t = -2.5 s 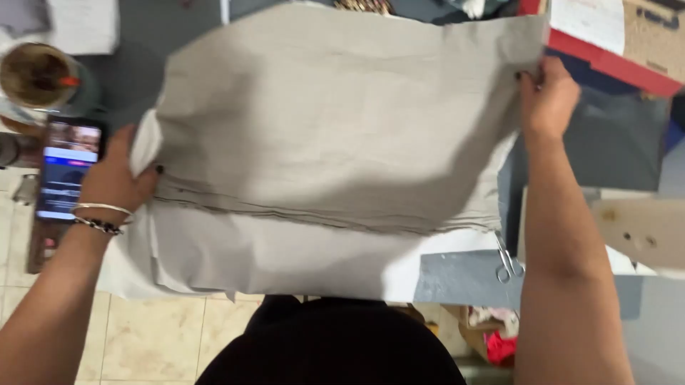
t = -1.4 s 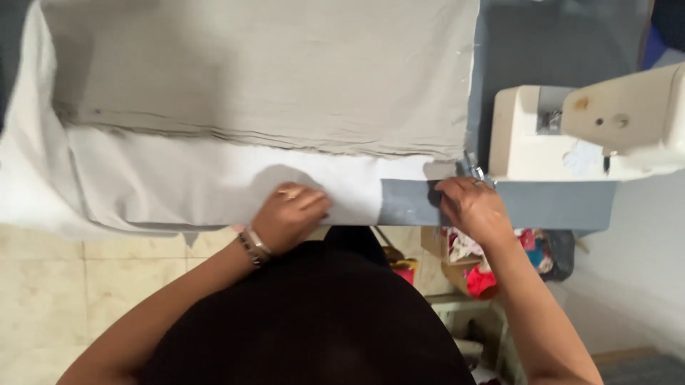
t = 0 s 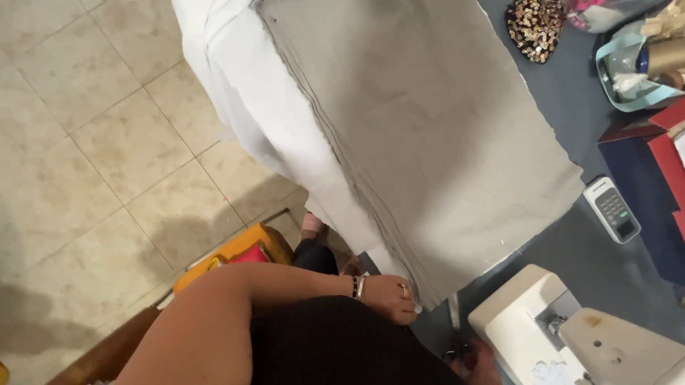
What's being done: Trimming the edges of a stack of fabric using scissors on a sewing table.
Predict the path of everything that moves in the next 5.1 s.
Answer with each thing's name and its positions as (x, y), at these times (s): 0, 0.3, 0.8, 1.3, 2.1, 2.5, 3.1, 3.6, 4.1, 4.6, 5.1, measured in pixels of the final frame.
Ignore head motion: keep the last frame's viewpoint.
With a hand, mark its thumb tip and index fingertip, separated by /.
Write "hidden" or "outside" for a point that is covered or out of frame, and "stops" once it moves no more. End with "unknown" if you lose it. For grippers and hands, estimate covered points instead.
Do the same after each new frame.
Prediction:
white fabric sheet: (273, 118) (312, 176) (356, 243) (345, 251) (344, 251) (344, 252) (336, 251) (329, 245) (322, 240) (317, 234) (307, 230)
metal scissors: (457, 334) (465, 334) (475, 352) (451, 352) (450, 340) (455, 339) (444, 324) (442, 318) (438, 305) (431, 297) (422, 290)
left hand: (419, 316)/(399, 312) (418, 314)/(416, 317) (413, 319)/(420, 319) (410, 323)/(411, 327) (407, 322)/(409, 326) (407, 321)/(406, 324) (402, 324)/(403, 326) (401, 322)/(397, 325) (396, 323)/(397, 324) (390, 321)/(392, 324) (385, 328)/(392, 325)
right hand: (454, 363)/(473, 338) (467, 374)/(475, 352) outside/(470, 375) (449, 384)/(456, 380) (449, 375)/(456, 369) (447, 375)/(464, 369) (439, 361)/(450, 357) (431, 353)/(450, 350) (434, 344)/(445, 340) (422, 336)/(439, 331) (411, 333)/(432, 327)

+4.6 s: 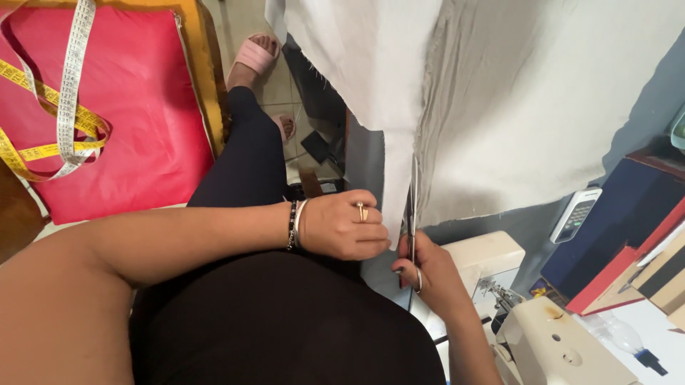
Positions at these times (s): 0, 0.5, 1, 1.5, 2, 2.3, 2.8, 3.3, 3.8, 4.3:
white fabric sheet: (372, 56) (365, 41) (363, 26) (364, 2) outside outside outside outside outside outside
metal scissors: (413, 221) (411, 209) (411, 191) (411, 175) (411, 152) (410, 149) (415, 123) (420, 102) (423, 75) (431, 41)
left hand: (385, 238)/(379, 241) (378, 246)/(378, 241) (376, 244)/(377, 242) (378, 248)/(371, 244) (376, 246)/(374, 243) (379, 247)/(374, 244) (380, 238)/(374, 243) (382, 227)/(361, 228) (377, 233)/(372, 235) (374, 242)/(372, 236)
right hand: (390, 260)/(406, 260) (386, 255)/(401, 253) (384, 228)/(401, 233) (385, 210)/(400, 207) (382, 191)/(399, 193) (380, 184)/(393, 191) (384, 163)/(405, 177) (386, 142)/(408, 156) (392, 123)/(415, 135) (394, 91)/(416, 105)

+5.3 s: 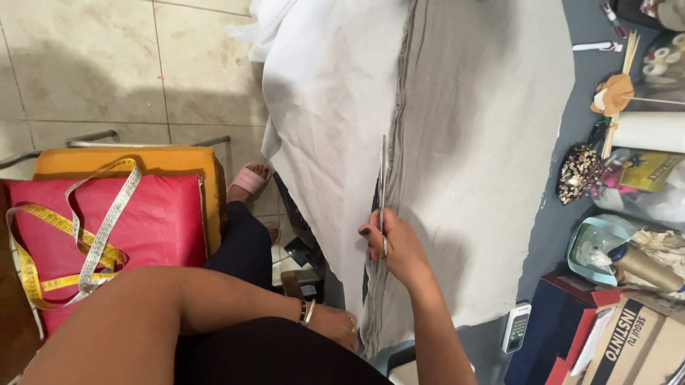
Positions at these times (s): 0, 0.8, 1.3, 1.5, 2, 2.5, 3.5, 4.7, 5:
white fabric sheet: (330, 118) (329, 114) (329, 110) (329, 108) (327, 99) (338, 94) (359, 84) outside outside
metal scissors: (383, 198) (386, 175) (391, 154) (391, 149) (395, 128) (398, 115) (425, 276) (430, 257) (543, 153)
right hand: (360, 225)/(374, 236) (364, 199)/(379, 216) (367, 179)/(383, 195) (367, 174)/(384, 191) (371, 150)/(385, 170) (372, 140)/(390, 161) (406, 277)/(439, 274) (407, 251)/(440, 250) (510, 154)/(545, 151)

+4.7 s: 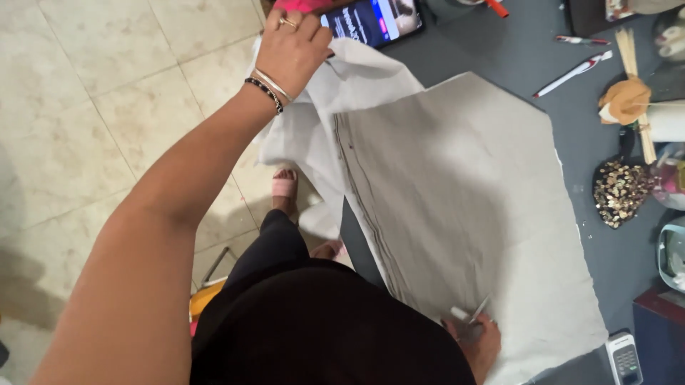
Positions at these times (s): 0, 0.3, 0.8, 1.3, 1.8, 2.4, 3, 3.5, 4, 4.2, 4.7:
stack of grey fabric pieces: (471, 219) (471, 219) (471, 219) (471, 219) (484, 238) (486, 222) (450, 205) stops
white fabric sheet: (321, 107) (320, 104) (295, 110) (305, 124) (327, 113) (318, 105) (291, 114) (296, 127) (284, 137) (281, 140) (277, 142)
metal scissors: (469, 322) (532, 215) (537, 174) (554, 159) (611, 186) (396, 233) (389, 232) (359, 242) (350, 226) stops
left hand: (330, 46)/(320, 36) (326, 66)/(322, 59) (308, 113)/(316, 85) (312, 64)/(318, 71) (383, 49)/(374, 30) (344, 98)/(354, 96) (321, 160)/(311, 156) (326, 215)/(322, 209) (320, 223)/(320, 220) (318, 223)/(320, 220) (313, 219)/(311, 228)
right hand: (446, 321)/(477, 312) (500, 223)/(534, 213) (512, 190)/(545, 183) (532, 178)/(560, 172) (587, 199)/(610, 199) (389, 241)/(399, 234) (366, 259)/(381, 244) (354, 277)/(360, 270) (341, 257)/(347, 254) (336, 257)/(345, 252) (334, 255)/(348, 256)

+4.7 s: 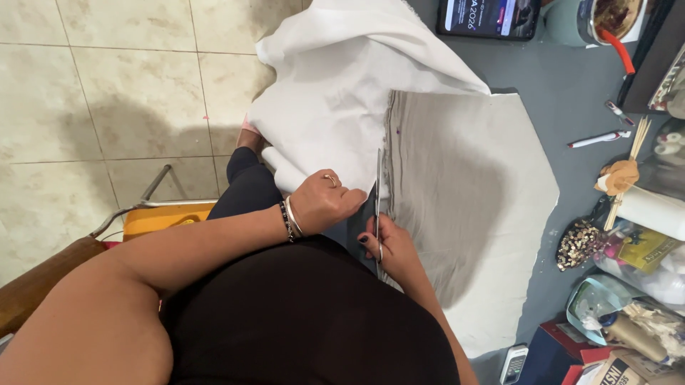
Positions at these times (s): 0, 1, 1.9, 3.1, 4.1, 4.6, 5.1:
white fabric sheet: (332, 91) (325, 88) (313, 92) (322, 80) (398, 43) (407, 59) (421, 50)
metal scissors: (378, 209) (378, 191) (377, 172) (378, 146) (445, 196) (395, 210) (339, 166)
left hand: (357, 193)/(348, 201) (351, 194)/(343, 201) (351, 193)/(341, 201) (344, 190)/(334, 196) (358, 41)/(353, 34) (396, 41)/(421, 25) (412, 24)/(417, 17)
right hand: (358, 234)/(366, 237) (356, 218)/(369, 225) (355, 198)/(368, 209) (351, 171)/(368, 185) (415, 201)/(426, 207) (380, 192)/(404, 204) (299, 151)/(335, 181)

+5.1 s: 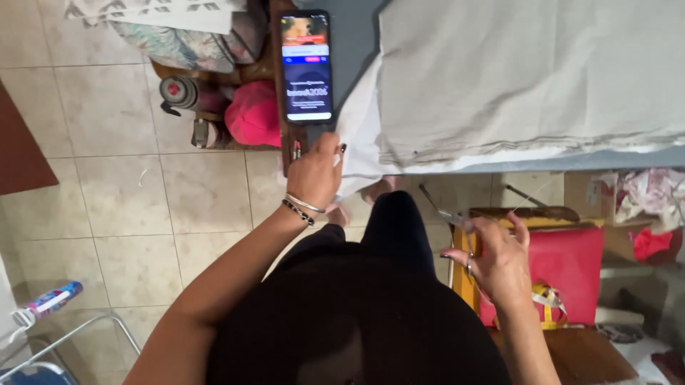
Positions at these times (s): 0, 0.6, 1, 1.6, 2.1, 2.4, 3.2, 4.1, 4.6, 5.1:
white fabric sheet: (359, 144) (361, 143) (358, 139) (353, 148) (350, 154) (349, 154) (348, 158) (349, 161) (347, 165) (346, 165)
metal scissors: (455, 222) (484, 207) (418, 190) (411, 200) (415, 238) (416, 241) (427, 246) (396, 252) (388, 237) (384, 222)
left hand: (341, 156)/(335, 150) (333, 151)/(327, 147) (346, 151)/(331, 135) (327, 148)/(329, 136) (362, 210)/(358, 191) (362, 202)/(364, 195) (359, 214)/(368, 198) (353, 215)/(348, 223) stops
right hand: (442, 257)/(468, 229) (474, 204)/(489, 196) (434, 185)/(433, 180) (432, 198)/(430, 190) (401, 253)/(421, 231) (407, 265)/(427, 241) (400, 276)/(415, 263) (378, 274)/(390, 272) (370, 261)/(383, 257) (367, 244)/(378, 244)

